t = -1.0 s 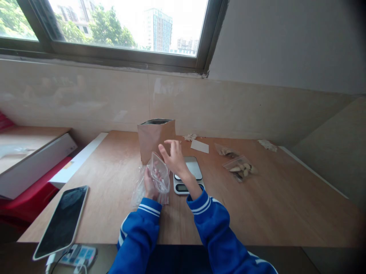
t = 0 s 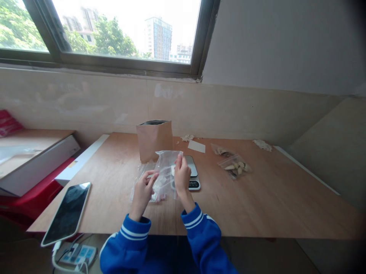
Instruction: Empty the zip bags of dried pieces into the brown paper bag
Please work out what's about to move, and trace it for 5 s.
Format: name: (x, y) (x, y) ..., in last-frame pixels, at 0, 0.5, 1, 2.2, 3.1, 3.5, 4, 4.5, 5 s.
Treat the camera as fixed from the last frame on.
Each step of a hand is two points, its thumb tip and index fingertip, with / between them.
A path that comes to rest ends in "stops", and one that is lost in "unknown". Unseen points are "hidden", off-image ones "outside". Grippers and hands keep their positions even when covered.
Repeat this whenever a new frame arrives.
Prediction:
clear zip bag: (166, 169) (169, 176) (152, 184) stops
clear zip bag for pale slices: (235, 167) (235, 167) (236, 163) (181, 188) (176, 178) (176, 178) (176, 178) (176, 179) (187, 193)
left hand: (158, 173)/(158, 174) (156, 172)/(156, 178) (146, 172)/(138, 163) (183, 181)/(181, 188) (185, 184)/(187, 188) (185, 186)/(183, 195) (184, 186)/(185, 192) (185, 186)/(183, 195) (178, 185)/(174, 196)
right hand: (179, 156)/(174, 161) (186, 163)/(181, 166) (224, 169)/(226, 167) (190, 187)/(188, 181) (185, 189)/(180, 190) (186, 189)/(181, 194) (185, 190)/(180, 192) (186, 189)/(182, 195) (202, 181)/(196, 182)

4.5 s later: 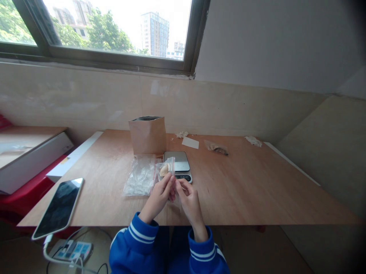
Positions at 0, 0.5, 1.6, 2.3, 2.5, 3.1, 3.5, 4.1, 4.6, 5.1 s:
clear zip bag for pale slices: (166, 172) (177, 185) (151, 160) stops
bunch of pale dried slices: hidden hidden hidden (148, 153) (147, 151) (150, 109) (145, 111) (152, 116) hidden hidden
left hand: (175, 179)/(174, 187) (168, 178)/(164, 188) (143, 157)/(149, 156) (142, 158)/(149, 157) (142, 158)/(147, 155) (142, 158)/(147, 155) (142, 158)/(148, 155) stops
right hand: (176, 181)/(172, 187) (191, 174)/(186, 175) (146, 159)/(145, 155) (147, 158)/(147, 153) (149, 155)/(150, 149) (149, 104)/(158, 107) (143, 111)/(149, 108) (150, 117)/(154, 120) (156, 132)/(150, 135) (150, 177)/(152, 174)

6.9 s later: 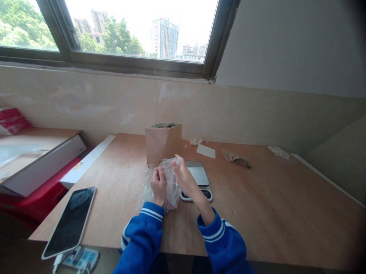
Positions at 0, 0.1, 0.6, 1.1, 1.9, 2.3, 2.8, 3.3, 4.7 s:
clear zip bag for pale slices: (169, 178) (173, 177) (178, 188) (159, 190) stops
clear zip bag for brown pieces: (236, 159) (236, 159) (236, 159) (236, 159) (234, 159) (251, 204) (213, 212) (200, 218) (201, 225)
left hand: (162, 167)/(165, 171) (163, 167)/(165, 171) (171, 169)/(171, 173) (149, 162)/(147, 164) (171, 187)/(166, 174) (177, 189)/(177, 181) (214, 216)/(208, 220) (198, 205)/(197, 211) (194, 217)/(187, 232)
right hand: (173, 162)/(174, 155) (180, 163)/(179, 160) (191, 169)/(186, 169) (216, 167)/(213, 161) (237, 163)/(235, 160) (273, 196)/(265, 194) (220, 203)/(222, 194) (201, 211)/(185, 198) (210, 207)/(204, 211)

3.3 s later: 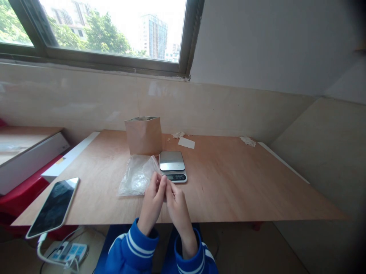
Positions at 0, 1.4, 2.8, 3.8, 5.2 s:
clear zip bag for brown pieces: (162, 183) (164, 189) (143, 163) (140, 159) (137, 159)
bunch of tan dried pieces: hidden hidden (147, 161) (147, 154) hidden
left hand: (165, 177)/(166, 184) (163, 188)/(157, 199) (141, 163)/(149, 159) (145, 165)/(145, 158) (140, 167)/(141, 159)
right hand: (166, 180)/(156, 175) (175, 180)/(172, 184) (141, 166)/(142, 163) (148, 149)/(145, 149) (140, 130)/(137, 133)

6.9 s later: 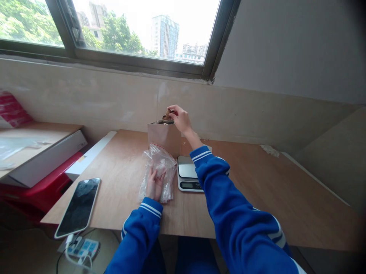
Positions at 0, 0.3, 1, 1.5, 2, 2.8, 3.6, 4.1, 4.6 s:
clear zip bag for brown pieces: (159, 164) (159, 163) (162, 163) (167, 166) (172, 174) (161, 180) (179, 187) stops
left hand: (158, 169)/(153, 161) (159, 169)/(153, 161) (161, 171)/(156, 161) (167, 172)/(162, 165) (160, 159)/(160, 162) (173, 179)/(172, 168) (177, 160)/(177, 156) (177, 118)/(174, 118) (173, 120)/(170, 122)
right hand: (170, 113)/(167, 110) (172, 120)/(169, 117) (170, 120)/(173, 126) (160, 154)/(161, 150) (176, 153)/(171, 154) (206, 188)/(198, 186) (217, 178)/(212, 178) (210, 180)/(206, 184) (209, 181)/(205, 187)

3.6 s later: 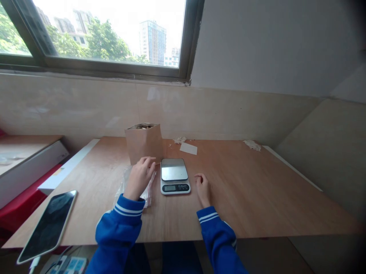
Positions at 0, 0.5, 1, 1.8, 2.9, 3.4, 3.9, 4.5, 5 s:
dark flat dried slice: hidden hidden hidden hidden hidden (154, 168) (158, 163) (162, 158) (169, 165)
left hand: (154, 164)/(156, 159) (152, 122)/(152, 121) (151, 124)/(150, 126) (151, 132)/(151, 130) (165, 138)/(166, 137) (150, 129)/(149, 135) (149, 140)/(146, 140) unknown
right hand: (200, 178)/(196, 177) (193, 180)/(189, 185) (192, 181)/(189, 188) (193, 180)/(190, 185) (194, 180)/(190, 185) (179, 173)/(173, 173) (153, 167)/(152, 167) (168, 161)/(163, 159) (179, 160)/(173, 159)

